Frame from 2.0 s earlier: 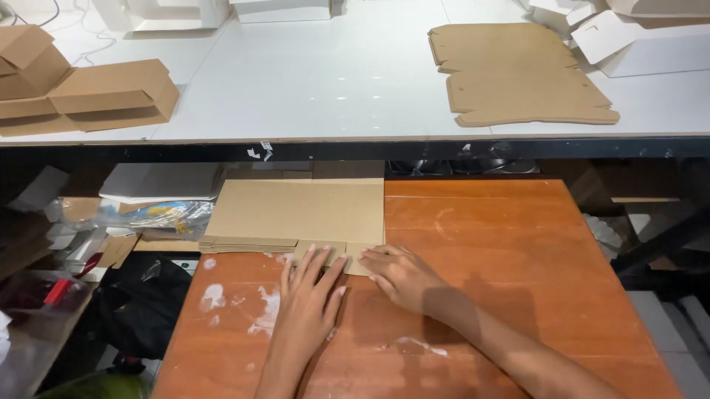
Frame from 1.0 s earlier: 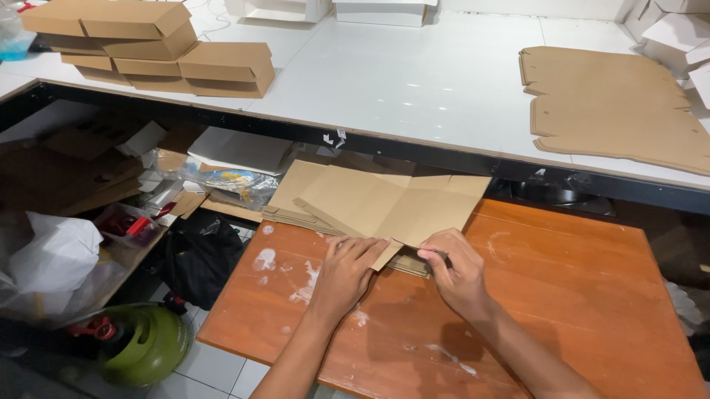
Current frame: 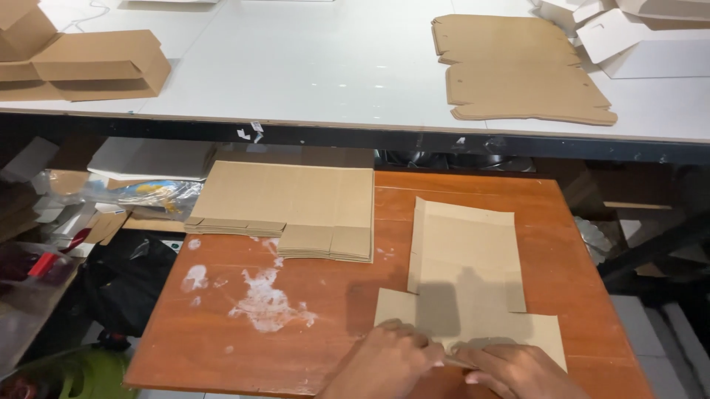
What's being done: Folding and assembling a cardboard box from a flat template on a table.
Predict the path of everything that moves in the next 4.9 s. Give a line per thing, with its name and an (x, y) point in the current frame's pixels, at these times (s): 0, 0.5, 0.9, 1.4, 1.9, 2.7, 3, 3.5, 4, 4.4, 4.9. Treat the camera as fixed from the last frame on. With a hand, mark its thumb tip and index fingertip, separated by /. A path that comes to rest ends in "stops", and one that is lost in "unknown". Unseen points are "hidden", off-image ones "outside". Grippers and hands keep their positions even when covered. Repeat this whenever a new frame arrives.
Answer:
brown cardboard box template: (467, 297) (466, 297) (460, 291) (462, 294) (462, 298) (460, 302) (471, 321) (461, 331) (458, 324) (457, 319) (449, 279)
left hand: (417, 367)/(426, 364) (412, 331)/(428, 313) (391, 341)/(438, 317) (391, 335)/(438, 317) (394, 338)/(437, 321) (434, 365)/(438, 321) (437, 366)/(446, 307) (383, 317)/(413, 323) (349, 325)/(406, 322) (370, 318)/(407, 333) (402, 321)/(384, 278)
right hand: (467, 377)/(452, 356) outside/(424, 344) outside/(493, 353) outside/(517, 367) (450, 398)/(445, 358) (513, 395)/(518, 364) outside/(519, 332) outside outside/(529, 385) (540, 367)/(523, 364) (498, 306)/(544, 258)

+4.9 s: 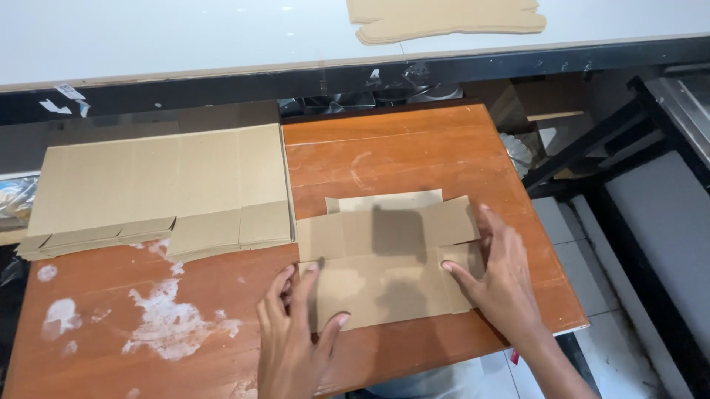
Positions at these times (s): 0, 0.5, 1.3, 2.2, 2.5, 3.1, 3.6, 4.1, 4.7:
brown cardboard box template: (387, 264) (387, 259) (388, 262) (391, 261) (387, 264) (392, 247) (389, 292) (390, 276) (390, 273)
left hand: (344, 313)/(316, 267) (335, 317)/(351, 282) (335, 318)/(351, 282) (331, 320)/(350, 284) (345, 325)/(355, 299) (405, 356)/(410, 320) (309, 237)/(317, 218) (339, 206)/(338, 168) (316, 198)/(325, 200)
right hand: (443, 266)/(485, 207) (390, 350)/(396, 288) (414, 352)/(429, 294) (361, 356)/(353, 322) (434, 269)/(436, 246) (408, 252)/(430, 232) (402, 394)/(386, 345) (376, 192)/(372, 151) (408, 179)/(400, 183)

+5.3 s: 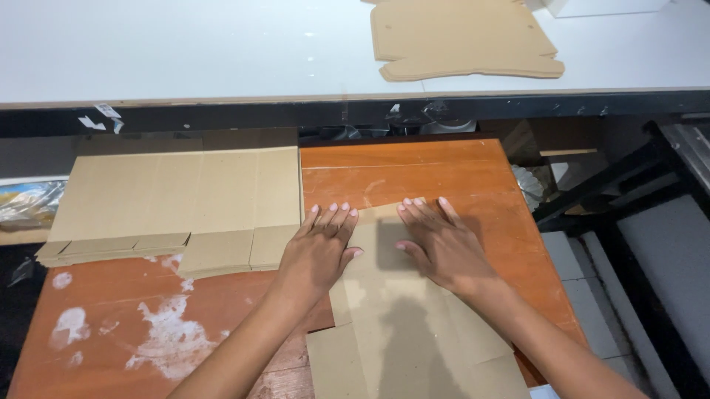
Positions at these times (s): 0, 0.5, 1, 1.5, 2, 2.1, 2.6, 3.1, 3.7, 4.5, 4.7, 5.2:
brown cardboard box template: (405, 310) (405, 317) (421, 321) (416, 321) (415, 324) (414, 330) (411, 347) (413, 339) (409, 334) (403, 341) stops
left hand: (360, 249)/(353, 215) (405, 250)/(398, 210) (392, 330)/(380, 283) (380, 378)/(389, 325) (376, 384)/(386, 331) (374, 377)/(382, 325) (368, 332)/(357, 325) (367, 329)/(367, 281) (330, 340)/(369, 319) (358, 359)/(368, 336) (362, 362)/(371, 338) (362, 358)/(372, 341)
right hand: (399, 244)/(400, 211) (413, 238)/(409, 211) (400, 234)/(428, 221) (392, 214)/(384, 209) (401, 199)/(407, 207) (406, 233)/(410, 236) (397, 349)/(392, 312) (398, 339)/(381, 303) (396, 316)/(383, 296) (407, 290)/(412, 245) (365, 306)/(367, 258) (414, 288)/(431, 239)

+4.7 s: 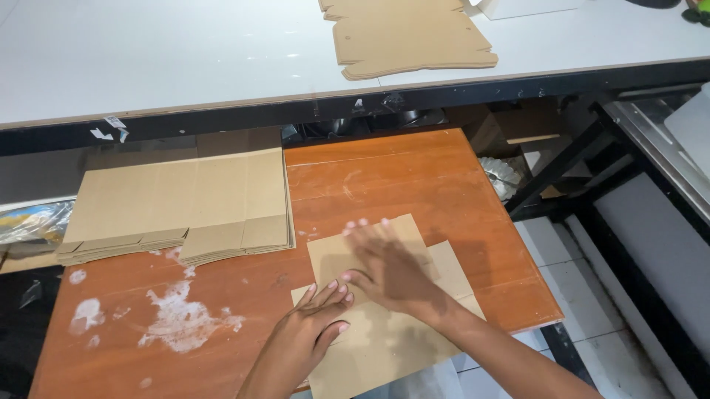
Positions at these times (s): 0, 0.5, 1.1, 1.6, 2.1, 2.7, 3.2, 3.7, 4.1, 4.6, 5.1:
brown cardboard box template: (384, 301) (385, 305) (386, 302) (383, 304) (375, 303) (373, 269) (371, 258) (372, 254) (369, 254) (373, 253) (365, 247)
left hand: (345, 323)/(353, 304) (345, 319)/(355, 307) (345, 321)/(353, 301) (343, 324)/(351, 303) (316, 379)/(290, 346) (330, 384)/(308, 333) (345, 374)/(345, 340) (348, 306)/(357, 274) (346, 302)/(356, 271) (346, 303)/(357, 273) (375, 305)/(376, 276)
right hand: (345, 275)/(345, 234) (389, 258)/(400, 214) (416, 239)/(417, 204) (351, 297)/(335, 264) (409, 220)/(402, 192) (352, 318)/(344, 284) (347, 381)/(348, 327) (349, 378)/(348, 347) (356, 379)/(347, 350) outside/(355, 366) (442, 324)/(459, 290)

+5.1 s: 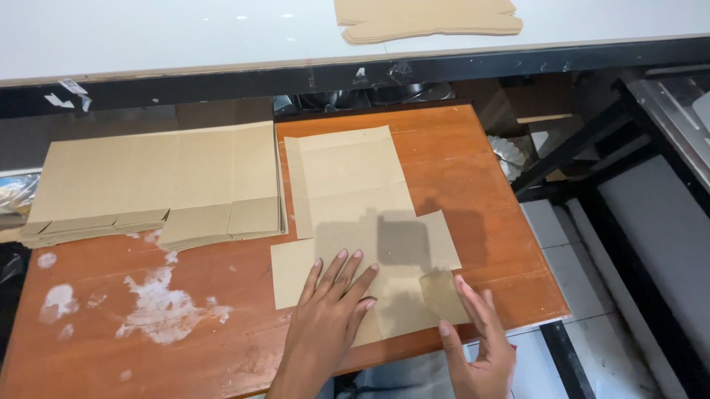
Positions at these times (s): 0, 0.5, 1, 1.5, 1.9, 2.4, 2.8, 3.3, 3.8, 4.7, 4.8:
left hand: (373, 300)/(375, 268) (389, 319)/(391, 299) (392, 320)/(390, 297) (388, 321)/(387, 304) (384, 317)/(386, 295) (311, 306)/(286, 262) (337, 301)/(355, 273) (340, 295)/(351, 267) (387, 285)/(386, 241) (388, 285)/(392, 251) (387, 284)/(391, 251)
right hand: (445, 323)/(464, 287) (422, 330)/(414, 308) (408, 353)/(416, 301) (396, 326)/(406, 279) (450, 318)/(463, 278) (417, 273)/(437, 228) (406, 273)/(388, 265) (405, 256)/(395, 244) (407, 264)/(399, 246) (430, 269)/(403, 253) (420, 258)/(400, 234)

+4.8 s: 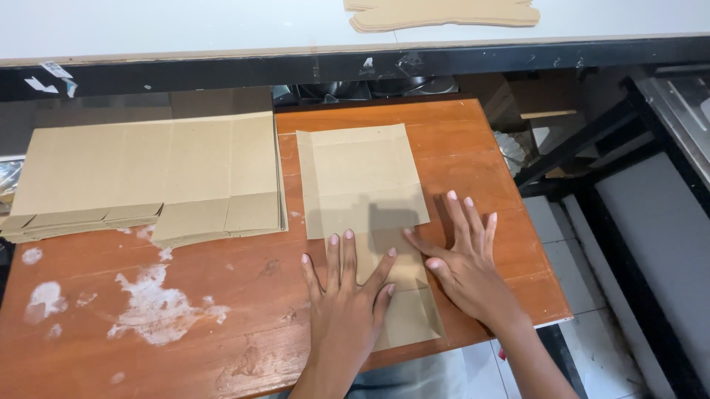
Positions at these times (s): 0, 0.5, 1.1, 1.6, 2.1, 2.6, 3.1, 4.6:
left hand: (391, 283)/(395, 250) (387, 287)/(385, 238) (383, 346)/(364, 303) (381, 342)/(360, 305) (379, 343)/(358, 298) (336, 284)/(303, 237) (367, 278)/(349, 234) (370, 285)/(347, 255)
right hand: (426, 259)/(404, 233) (472, 267)/(439, 249) (353, 329)/(326, 279) (328, 316)/(320, 247) (397, 285)/(387, 232) (403, 280)/(392, 251) (362, 252)/(353, 225) (316, 244)/(315, 205)

